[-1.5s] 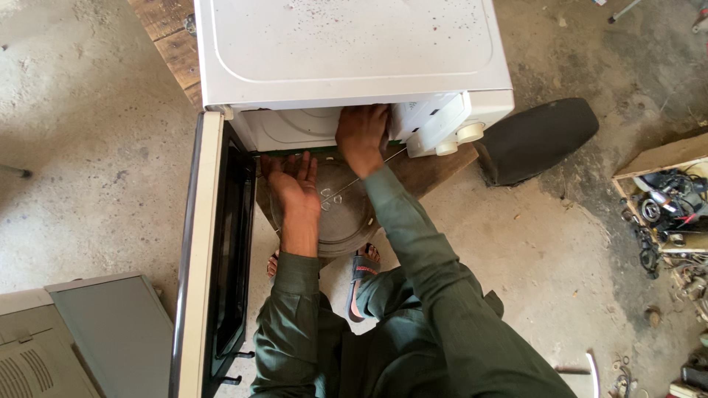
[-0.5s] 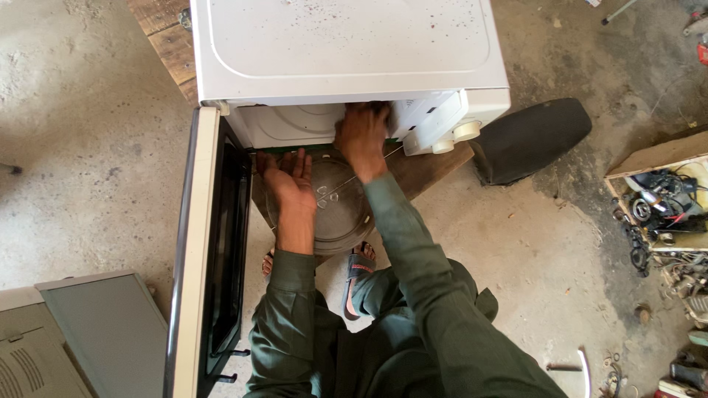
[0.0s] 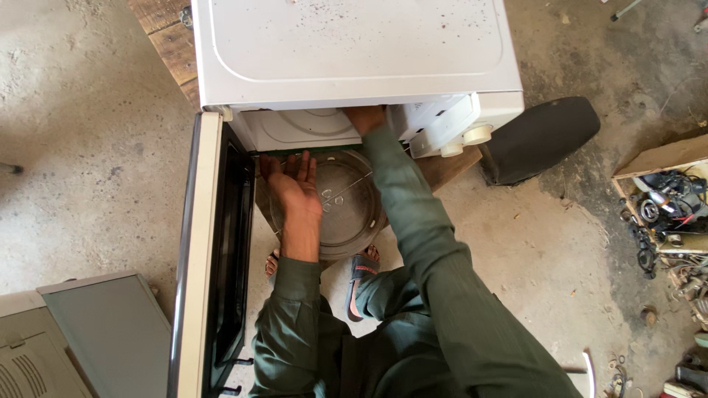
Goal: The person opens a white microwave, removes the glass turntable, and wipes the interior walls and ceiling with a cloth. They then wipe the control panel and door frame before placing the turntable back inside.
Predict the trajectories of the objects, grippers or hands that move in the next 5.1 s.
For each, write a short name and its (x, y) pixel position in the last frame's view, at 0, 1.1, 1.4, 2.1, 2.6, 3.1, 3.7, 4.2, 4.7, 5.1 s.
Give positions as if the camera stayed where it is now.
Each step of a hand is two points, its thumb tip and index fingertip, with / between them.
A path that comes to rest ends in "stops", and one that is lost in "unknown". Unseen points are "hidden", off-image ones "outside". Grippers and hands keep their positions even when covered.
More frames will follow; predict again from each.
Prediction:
pinkish-mauve cloth: hidden hidden hidden (274, 115) (331, 123) (276, 118) (313, 127) (273, 134) (291, 130) (349, 123)
right hand: (341, 109)/(348, 94) (354, 95)/(362, 79) (349, 79)/(358, 65) (273, 114)/(273, 108) (347, 139)/(332, 129) (288, 125)/(285, 113) (329, 149)/(313, 135) (270, 125)/(261, 101) (293, 122)/(286, 125) (352, 132)/(344, 108)

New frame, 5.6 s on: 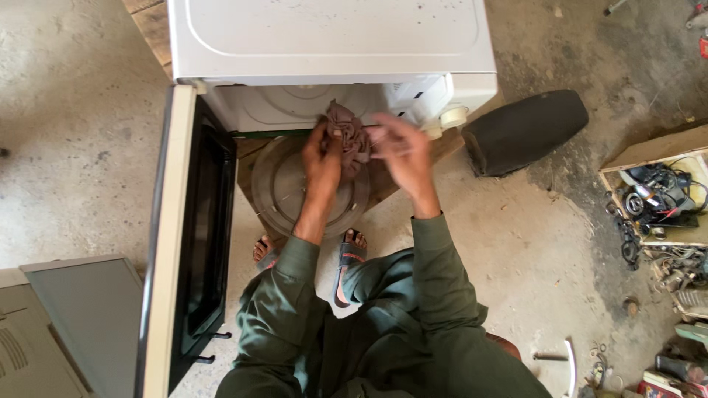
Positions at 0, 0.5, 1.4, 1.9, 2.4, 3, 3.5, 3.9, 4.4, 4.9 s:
pinkish-mauve cloth: (347, 135) (380, 106) (396, 100) (401, 101) (387, 106) (389, 102) (389, 104) (411, 112) stops
left hand: (338, 131)/(334, 117) (371, 102)/(342, 75) (407, 101)/(406, 86) (414, 106)/(407, 86) (401, 116)/(397, 93) (401, 116)/(402, 87) (404, 114)/(399, 93) (418, 99)/(409, 87) (419, 100)/(410, 89) (409, 98)/(403, 87)
right hand: (384, 140)/(375, 121) (490, 120)/(472, 112) stops

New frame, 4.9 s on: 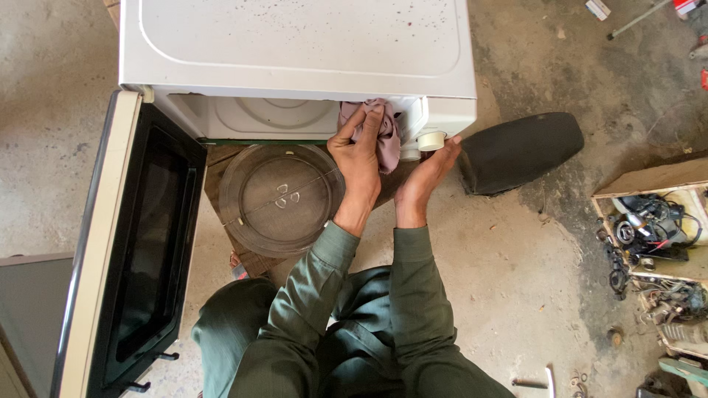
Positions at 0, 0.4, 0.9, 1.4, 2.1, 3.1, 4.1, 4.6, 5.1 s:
pinkish-mauve cloth: (376, 129) (352, 127) (299, 123) (297, 124) (321, 129) (351, 142) (354, 117) (236, 89) (295, 127)
left hand: (377, 113)/(373, 101) (339, 112)/(344, 102) (279, 107)/(281, 94) (275, 108)/(283, 97) (300, 110)/(308, 101) (346, 126)/(353, 123) (288, 137)/(302, 132) (271, 131)/(291, 127) (303, 151)/(315, 141)
right hand: (459, 142)/(452, 129) (457, 142)/(451, 127) (456, 141)/(448, 126) (454, 141)/(457, 128) (455, 141)/(455, 128) (454, 151)/(457, 144) (368, 113)/(381, 102) (226, 100)/(216, 95) (294, 130)/(283, 117)

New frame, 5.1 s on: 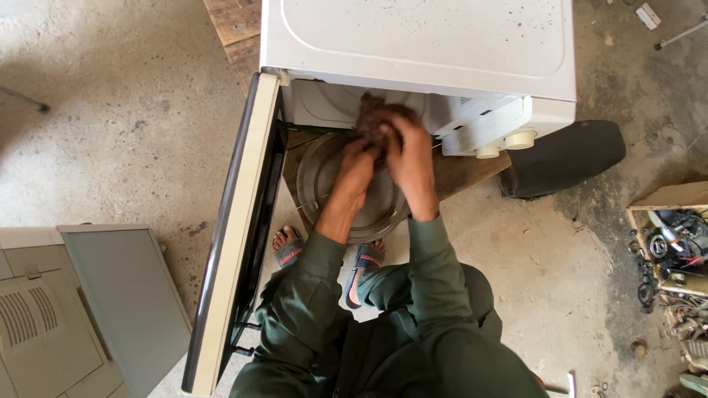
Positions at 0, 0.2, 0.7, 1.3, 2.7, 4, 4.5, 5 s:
pinkish-mauve cloth: (376, 124) (387, 104) (347, 102) hidden (318, 97) (321, 101) (310, 87) (323, 106)
left hand: (374, 148)/(384, 138) (342, 139)/(344, 129) (312, 131)/(325, 130) (315, 131)/(328, 134) (310, 132)/(324, 130) (328, 142)/(333, 135) (326, 138)/(333, 134) (320, 139)/(327, 133)
right hand: (385, 127)/(377, 113) (399, 100)/(391, 81) (346, 105)/(345, 97) (378, 50)/(386, 39) (320, 92)/(340, 77) (325, 122)/(315, 117) (304, 92)/(305, 78) (330, 124)/(322, 108)

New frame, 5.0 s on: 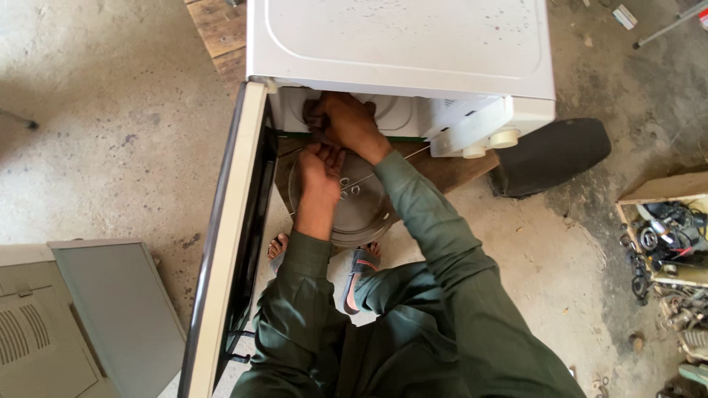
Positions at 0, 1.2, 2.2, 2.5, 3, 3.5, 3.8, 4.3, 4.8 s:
pinkish-mauve cloth: (317, 113) (358, 112) hidden hidden hidden (364, 127) (385, 115) (349, 108) (312, 101)
right hand: (325, 130)/(316, 115) (356, 137)/(352, 122) (380, 84)/(380, 80) (376, 48)/(379, 44) (313, 70)/(313, 67) (367, 141)/(353, 133) (388, 106)/(387, 92) (387, 57)/(391, 51) (318, 102)/(318, 96)

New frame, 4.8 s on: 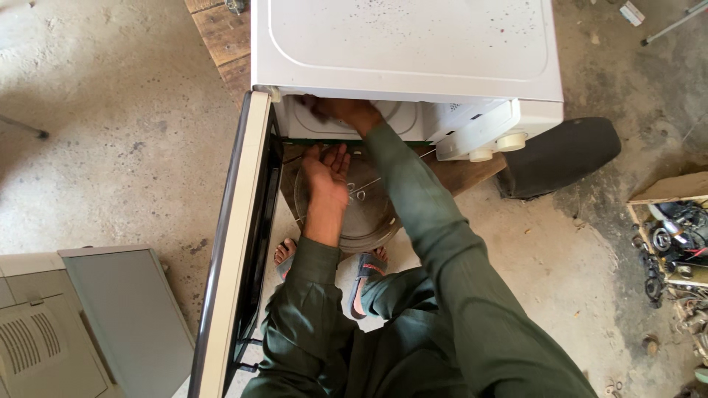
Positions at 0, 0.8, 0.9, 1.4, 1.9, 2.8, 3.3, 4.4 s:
pinkish-mauve cloth: (313, 106) (341, 121) (321, 119) (322, 118) (324, 118) (320, 116) (397, 117) (431, 170)
left hand: (313, 150)/(320, 142) (310, 149)/(318, 140) (311, 149)/(318, 141) (312, 148)/(319, 142) (309, 146)/(320, 139) (311, 147)/(317, 151) (308, 145)/(317, 139) (407, 166)/(430, 140)
right hand: (319, 107)/(319, 101) (343, 134)/(339, 127) (329, 132)/(323, 124) (295, 91)/(297, 77) (326, 137)/(313, 122) (324, 131)/(319, 119) (381, 138)/(381, 125) (538, 168)/(506, 158)

